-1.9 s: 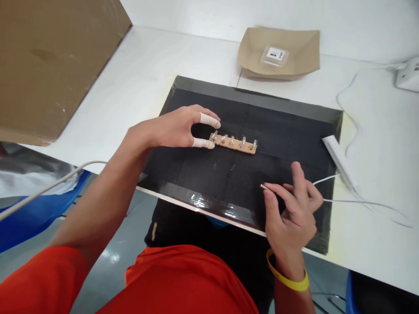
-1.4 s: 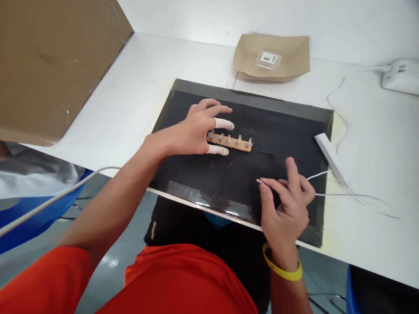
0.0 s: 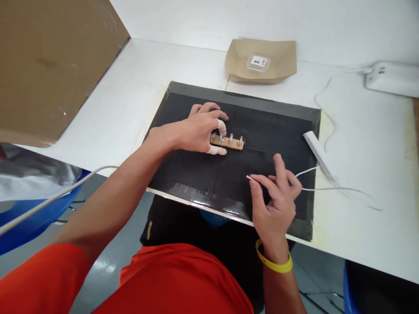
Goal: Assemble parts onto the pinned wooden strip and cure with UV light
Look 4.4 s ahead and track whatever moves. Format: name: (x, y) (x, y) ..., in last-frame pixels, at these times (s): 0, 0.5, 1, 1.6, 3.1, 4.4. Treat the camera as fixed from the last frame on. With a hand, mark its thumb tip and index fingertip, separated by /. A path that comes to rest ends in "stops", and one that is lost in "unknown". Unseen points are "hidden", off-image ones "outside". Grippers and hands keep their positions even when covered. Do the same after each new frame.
thin white applicator stick: (251, 179) (250, 178) (250, 178) (250, 178) (252, 179) (236, 183)
small clear tube peg: (221, 137) (221, 137) (222, 138) (221, 140) (204, 170) (211, 182)
left hand: (221, 153)/(220, 139) (217, 148)/(217, 141) (214, 144)/(219, 141) (215, 142)/(221, 141) (195, 181)/(194, 169) (209, 180)/(211, 180)
right hand: (252, 181)/(248, 176) (251, 180)/(248, 176) (252, 180)/(248, 176) (251, 181)/(248, 176) (252, 181)/(249, 177) (238, 189)/(234, 183)

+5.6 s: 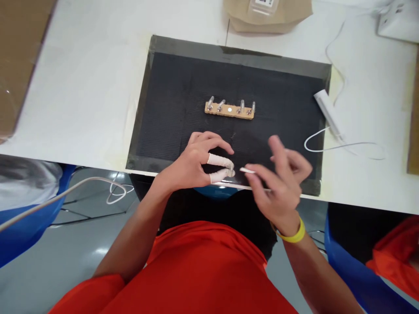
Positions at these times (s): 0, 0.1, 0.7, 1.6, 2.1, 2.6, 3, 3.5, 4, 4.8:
thin white applicator stick: (247, 170) (256, 162) (232, 178) (249, 158) (251, 161) (248, 172) (246, 169) (249, 167) (258, 161) (254, 165)
small clear tube peg: (232, 171) (232, 171) (230, 171) (232, 164) (232, 166) (231, 169) (230, 169) (230, 170) (231, 169) (218, 176)
left hand: (229, 168)/(232, 172) (230, 169)/(232, 172) (228, 165)/(232, 169) (228, 160)/(227, 163) (229, 161)/(229, 164) (227, 166)/(231, 168) (226, 166)/(229, 168) (226, 166)/(229, 168) (226, 165)/(230, 167) (216, 170)/(218, 174)
right hand: (248, 174)/(243, 167) (249, 172)/(245, 166) (242, 173)/(239, 169) (245, 165)/(242, 158) (248, 165)/(245, 160) (250, 171)/(244, 165) (249, 170)/(244, 162) (248, 168)/(245, 164) (255, 165)/(251, 161) (254, 166)/(249, 162)

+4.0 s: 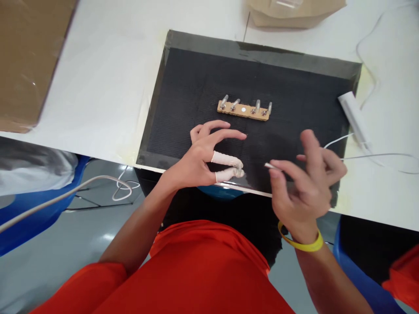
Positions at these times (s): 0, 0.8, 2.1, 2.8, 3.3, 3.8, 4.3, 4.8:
thin white applicator stick: (270, 166) (266, 170) (236, 189) (232, 171) (232, 181) (244, 187) (235, 190) (236, 189)
small clear tube peg: (241, 172) (228, 177) (227, 182) (231, 173) (230, 176) (228, 185) stops
left hand: (236, 168)/(239, 170) (225, 172)/(226, 176) (223, 178)/(226, 180) (225, 171)/(224, 172) (225, 172)/(224, 170) (225, 182)/(225, 181) stops
right hand: (267, 170)/(264, 165) (265, 171)/(261, 167) (246, 183)/(244, 178) (243, 174)/(235, 170) (243, 176)/(238, 171) (252, 182)/(248, 177) (244, 185)/(241, 181) (246, 185)/(243, 180)

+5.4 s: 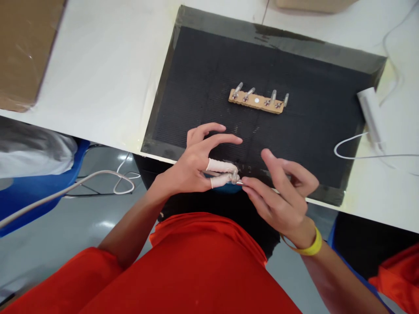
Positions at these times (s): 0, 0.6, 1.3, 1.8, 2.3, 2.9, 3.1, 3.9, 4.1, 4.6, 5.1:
thin white applicator stick: (240, 182) (282, 157) (290, 160) stops
small clear tube peg: (236, 177) (246, 158) (246, 158) (246, 158) (246, 156) (219, 149) (216, 148) (226, 144) (225, 142) (227, 149) (226, 143)
tiny silver metal part: hidden (236, 169) (222, 148) stops
left hand: (233, 174)/(233, 173) (233, 163)/(233, 165) (206, 154)/(207, 134) (250, 156)/(241, 155) (248, 157)/(245, 154) (225, 149)/(217, 150) (218, 149)/(214, 151) (232, 144)/(222, 148) (229, 143)/(218, 146) (229, 151)/(223, 154) (230, 144)/(222, 149)
right hand: (249, 180)/(249, 174) (282, 159)/(283, 152) (291, 162)/(289, 155) (292, 162)/(291, 156) (291, 163)/(290, 156) (291, 163)/(290, 157) (290, 163)/(291, 157) (288, 164)/(290, 157) (290, 164)/(291, 158) stops

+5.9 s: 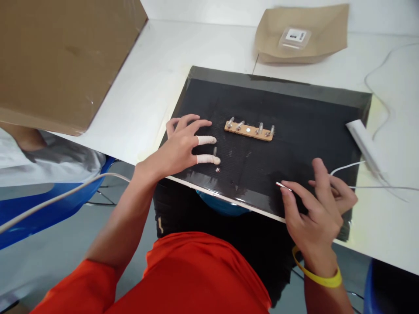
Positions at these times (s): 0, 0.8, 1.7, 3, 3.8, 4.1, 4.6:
small clear tube peg: (215, 152) (214, 156) (213, 159) (215, 161) (215, 165) (219, 168) (220, 168)
left hand: (218, 159)/(214, 145) (221, 158)/(213, 159) (208, 160)/(214, 156) (214, 164)/(211, 160) (214, 170)/(213, 165) (218, 172)/(218, 166) (218, 172)/(218, 167)

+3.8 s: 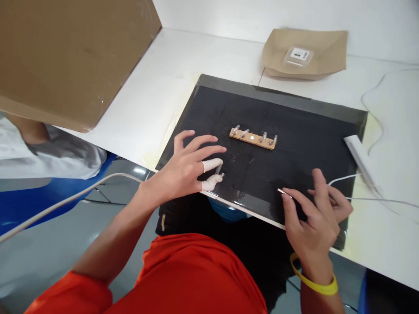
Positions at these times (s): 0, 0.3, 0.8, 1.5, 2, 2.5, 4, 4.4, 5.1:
thin white applicator stick: (283, 192) (284, 192) (284, 192) (284, 192) (284, 191) (283, 191) (264, 189) (261, 181) (241, 188)
small clear tube peg: (219, 169) (223, 173) (224, 172) (223, 173) (223, 174) (223, 174) (236, 174) (239, 177) (238, 178)
tiny silver metal part: (223, 174) hidden hidden hidden hidden (221, 185) (238, 180) stops
left hand: (219, 174)/(218, 169) (222, 176)/(222, 171) (222, 176)/(222, 171) (224, 178)/(222, 171) (220, 184)/(223, 165) (221, 184)/(220, 170) (236, 177)/(235, 177) stops
right hand: (284, 194)/(284, 189) (284, 194)/(284, 189) (284, 193)/(284, 189) (283, 193)/(284, 189) (283, 193)/(283, 188) (283, 193)/(284, 188) (267, 191)/(265, 185) (257, 187)/(254, 182) (249, 188)/(246, 182)

